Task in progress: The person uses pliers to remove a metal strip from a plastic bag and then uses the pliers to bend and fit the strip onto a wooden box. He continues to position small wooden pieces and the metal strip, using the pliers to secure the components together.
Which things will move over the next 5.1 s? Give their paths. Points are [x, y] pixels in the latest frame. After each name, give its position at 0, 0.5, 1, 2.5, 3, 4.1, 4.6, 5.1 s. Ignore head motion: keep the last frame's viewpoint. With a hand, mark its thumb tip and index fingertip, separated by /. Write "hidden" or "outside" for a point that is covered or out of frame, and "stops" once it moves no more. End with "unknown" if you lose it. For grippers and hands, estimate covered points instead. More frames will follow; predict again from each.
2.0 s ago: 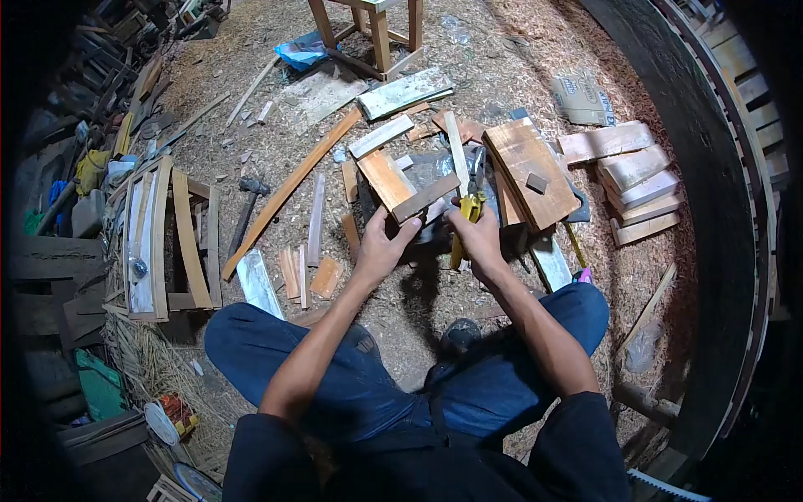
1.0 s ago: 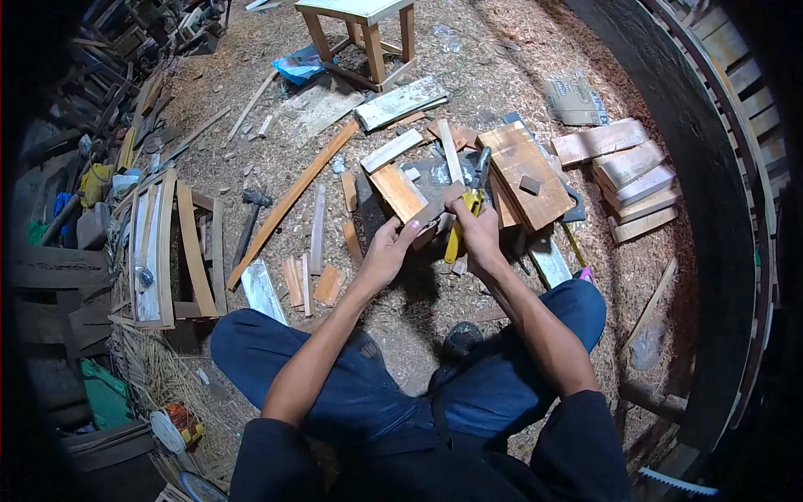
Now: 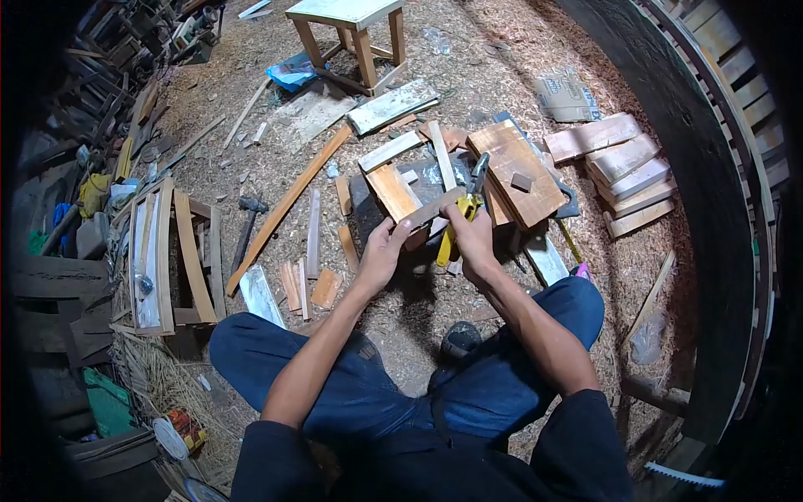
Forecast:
yellow-green handled pliers: [468, 202] [502, 204] [556, 186] [541, 177] stops
small clear plastic bag of metal fasteners: [430, 176] [430, 176] [430, 176] [432, 175] [465, 165] [461, 170] [466, 181] [470, 182]
left hand: [407, 220]/[415, 213] [405, 207]/[376, 192] [476, 182]/[470, 176] [426, 152]/[421, 150] [487, 168]/[475, 133] [469, 197]/[469, 160] [474, 195]/[482, 175] [478, 191]/[482, 164]
right hand: [444, 205]/[446, 216] [466, 208]/[471, 211] [517, 201]/[540, 191] [456, 143]/[460, 146] [497, 159]/[492, 155] [507, 171]/[497, 160] [501, 195]/[491, 187] [492, 198]/[490, 182]

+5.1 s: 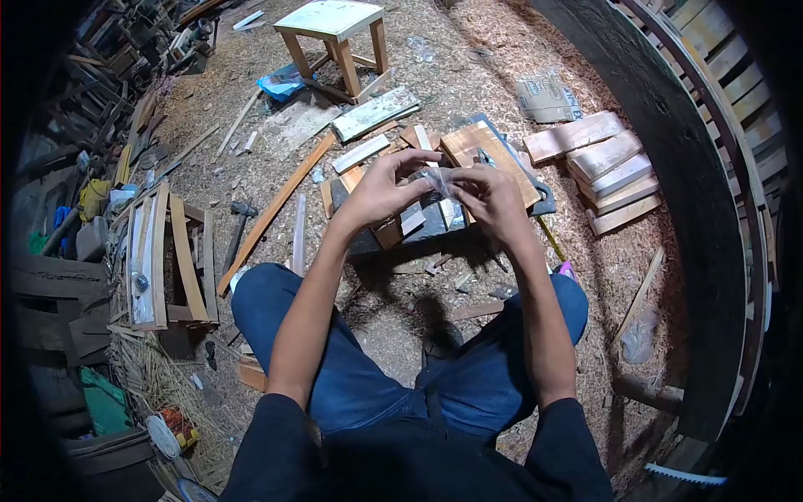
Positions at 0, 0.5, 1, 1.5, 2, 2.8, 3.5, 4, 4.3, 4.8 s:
yellow-green handled pliers: [487, 163] [487, 163] [487, 163] [492, 172] [496, 179] [432, 173] [397, 194] [388, 211] [390, 205] [393, 202]
small wooden box frame with white and dark strips: [373, 198] [373, 198] [373, 198] [373, 198] [373, 198] [373, 198] [360, 188] stops
small clear plastic bag of metal fasteners: [438, 181] [444, 174] [459, 182] stops
left hand: [434, 185]/[440, 160] [432, 179]/[437, 153] [403, 167]/[407, 151] [423, 166]/[422, 153] [452, 180]/[449, 174] [364, 218]/[363, 214] stops
right hand: [450, 191]/[448, 177] [459, 176]/[463, 169] [456, 162]/[461, 164] [444, 157]/[445, 159] [493, 181]/[510, 175] [430, 203]/[455, 175] [397, 222]/[423, 192] [388, 238]/[413, 211] [390, 232]/[418, 206] [395, 228]/[420, 202]

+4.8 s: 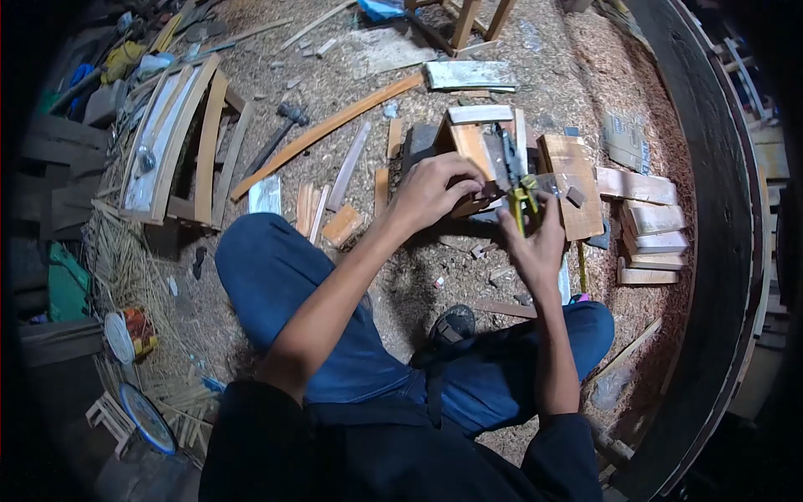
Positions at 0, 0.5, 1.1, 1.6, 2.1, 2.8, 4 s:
yellow-green handled pliers: [519, 186] [516, 187] [508, 200] [508, 201] [490, 208] [511, 202] [500, 204]
right hand: [503, 210]/[532, 195] [497, 211]/[527, 195] [492, 224]/[532, 195] [486, 226]/[521, 197] [478, 232]/[510, 203] [488, 229]/[527, 200] [486, 233]/[515, 204]

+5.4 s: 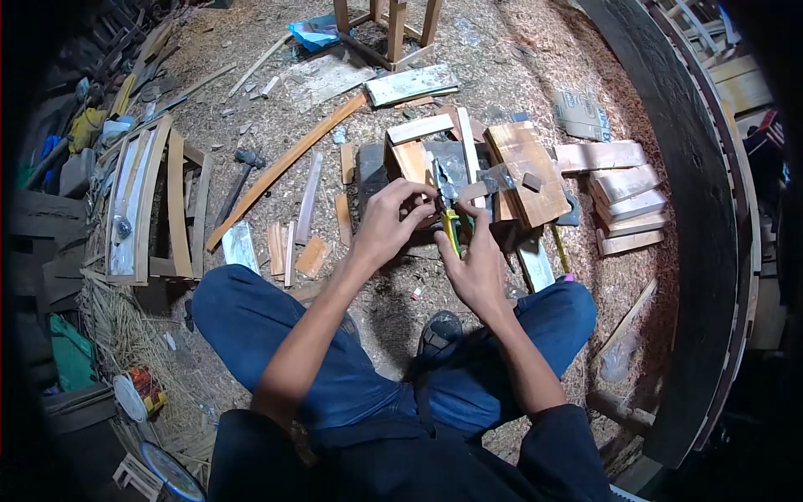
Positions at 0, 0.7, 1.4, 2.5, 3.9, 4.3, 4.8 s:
yellow-green handled pliers: [448, 208] [441, 210] [447, 207] [434, 210] [434, 215] [431, 215] [470, 194]
left hand: [430, 209]/[431, 199] [419, 209]/[420, 204] [419, 213]/[422, 206] [415, 201]/[423, 197] [417, 199]/[423, 205] [415, 201]/[420, 206] [423, 206]/[427, 207]
right hand: [442, 234]/[466, 205] [433, 239]/[458, 206] [433, 239]/[457, 207] [431, 239]/[451, 211] [427, 240]/[447, 212] [427, 245]/[448, 213] [459, 219]/[485, 196]

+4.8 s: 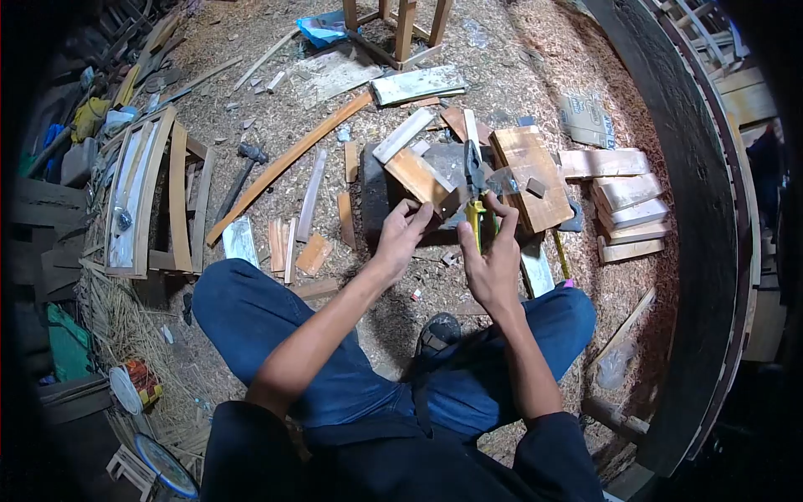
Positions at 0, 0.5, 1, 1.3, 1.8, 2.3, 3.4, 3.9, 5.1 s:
yellow-green handled pliers: [476, 198] [486, 199] [492, 200] [487, 204] [491, 195] [484, 193] [476, 200] [469, 205] [480, 195]
small wooden box frame with white and dark strips: [418, 174] [415, 187] [424, 184] [423, 188] [421, 191] [417, 187] stops
left hand: [427, 209]/[431, 209] [434, 218]/[418, 225] [458, 190]/[433, 169] [457, 188]/[447, 157] [457, 203]/[458, 187] [458, 203]/[456, 191] [445, 204]/[449, 195] [448, 201]/[451, 195] [452, 201]/[439, 180]
right hand: [463, 223]/[490, 201] [477, 219]/[500, 201] [481, 220]/[505, 200] [476, 225]/[502, 204] [468, 218]/[506, 194] [472, 219]/[500, 190] [462, 227]/[492, 199] stops

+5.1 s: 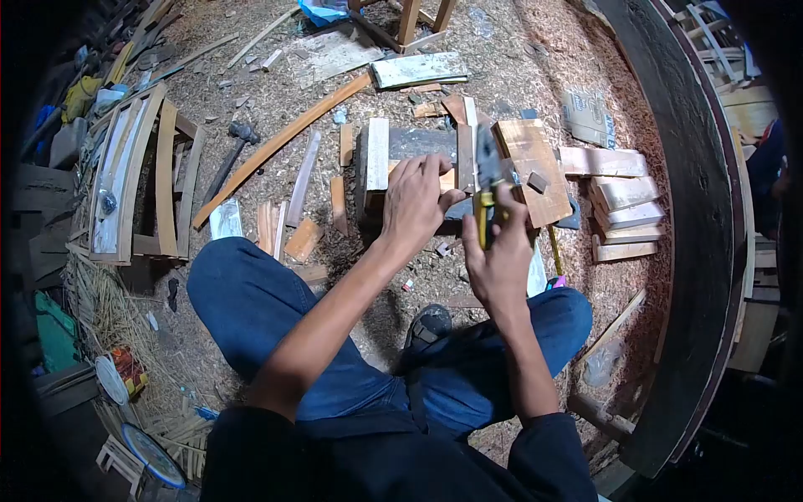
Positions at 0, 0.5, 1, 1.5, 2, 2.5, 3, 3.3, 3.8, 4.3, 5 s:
yellow-green handled pliers: [487, 188] [489, 186] [473, 197] [504, 178] [474, 194] [510, 189] [479, 196] [479, 194] [507, 181] [480, 204] [509, 192]
right hand: [466, 221]/[495, 192] [477, 216]/[506, 188] [465, 226]/[489, 198] [483, 212]/[515, 182] [469, 219]/[491, 190] [486, 212]/[518, 185] [475, 221]/[497, 195] [473, 220]/[495, 197] [487, 211]/[513, 185] [468, 240]/[502, 208] [495, 230]/[522, 215]

